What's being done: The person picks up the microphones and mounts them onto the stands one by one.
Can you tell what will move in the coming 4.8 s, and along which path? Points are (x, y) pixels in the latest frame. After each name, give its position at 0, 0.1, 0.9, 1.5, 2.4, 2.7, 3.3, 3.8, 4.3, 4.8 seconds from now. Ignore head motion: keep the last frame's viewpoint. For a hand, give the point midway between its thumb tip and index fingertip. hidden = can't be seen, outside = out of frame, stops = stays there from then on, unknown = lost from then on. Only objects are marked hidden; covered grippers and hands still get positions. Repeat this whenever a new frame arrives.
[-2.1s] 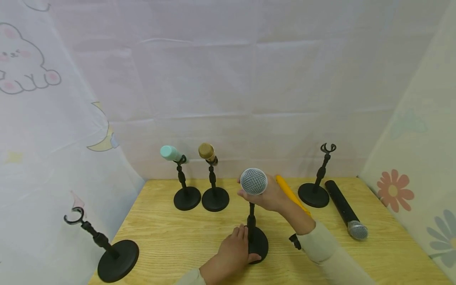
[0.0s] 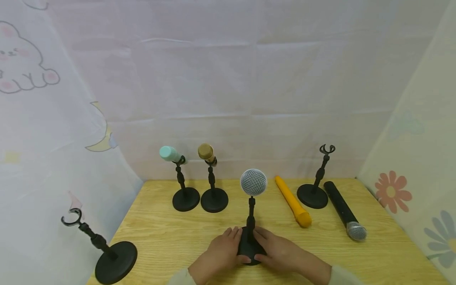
left hand: (251, 246) (251, 246) (250, 229) (262, 222) stops

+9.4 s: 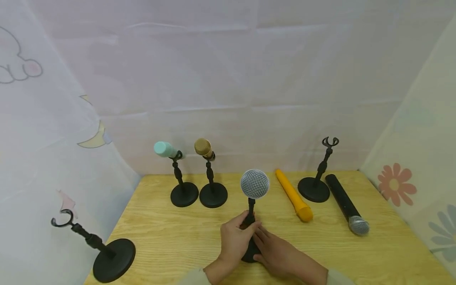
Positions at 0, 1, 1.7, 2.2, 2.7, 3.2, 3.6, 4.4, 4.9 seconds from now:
white microphone with silver mesh head: (255, 184) (255, 183) (250, 199) stops
left hand: (263, 217) (262, 219) (261, 221) (261, 220) (259, 223) (261, 224) (260, 223) (251, 241) (252, 244)

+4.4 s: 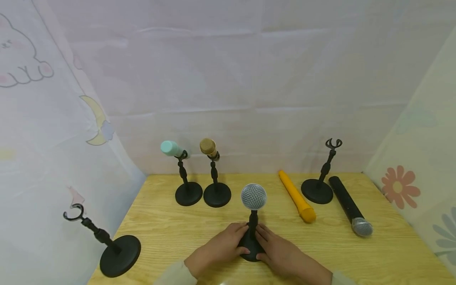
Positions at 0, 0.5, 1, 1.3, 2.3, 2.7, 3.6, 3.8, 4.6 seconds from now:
white microphone with silver mesh head: (254, 197) (254, 197) (253, 197) (251, 191) (243, 171) (242, 165) (243, 156) (244, 155) (245, 150)
black round-base microphone stand: (252, 234) (252, 234) (253, 234) (250, 228) (244, 208) (244, 201) (243, 192) (244, 190) (245, 186)
left hand: (254, 240) (255, 243) (255, 244) (253, 239) (247, 219) (246, 214) (247, 204) (247, 203) unknown
right hand: (259, 247) (260, 248) (259, 247) (258, 241) (253, 221) (252, 216) (252, 206) (252, 204) (253, 199)

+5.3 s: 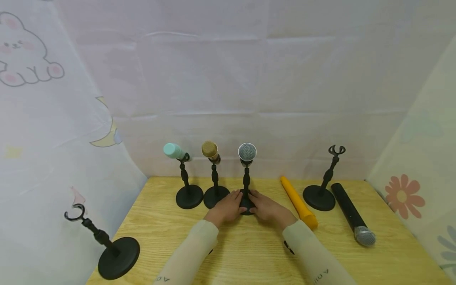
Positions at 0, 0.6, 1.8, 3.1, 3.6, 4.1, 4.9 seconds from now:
black round-base microphone stand: (108, 244) (108, 244) (108, 244) (109, 243) (109, 241) (114, 240) (129, 236)
orange microphone: (299, 203) (299, 203) (299, 203) (296, 205) (296, 210) (295, 207) (291, 198)
left hand: (249, 202) (239, 212) (174, 247) (126, 265) (122, 256) (129, 254) (143, 251)
right hand: (254, 203) (263, 202) (301, 199) (299, 206) (297, 208) (295, 206) (294, 202)

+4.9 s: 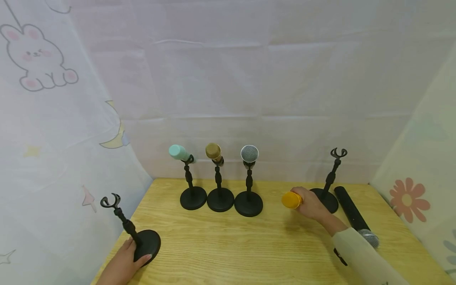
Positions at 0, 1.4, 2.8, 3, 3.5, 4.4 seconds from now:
black round-base microphone stand: (135, 234) hidden (203, 225) (208, 225) (217, 226) (234, 229)
right hand: (296, 204) (293, 203) (288, 202) (288, 201) (288, 201) (286, 197)

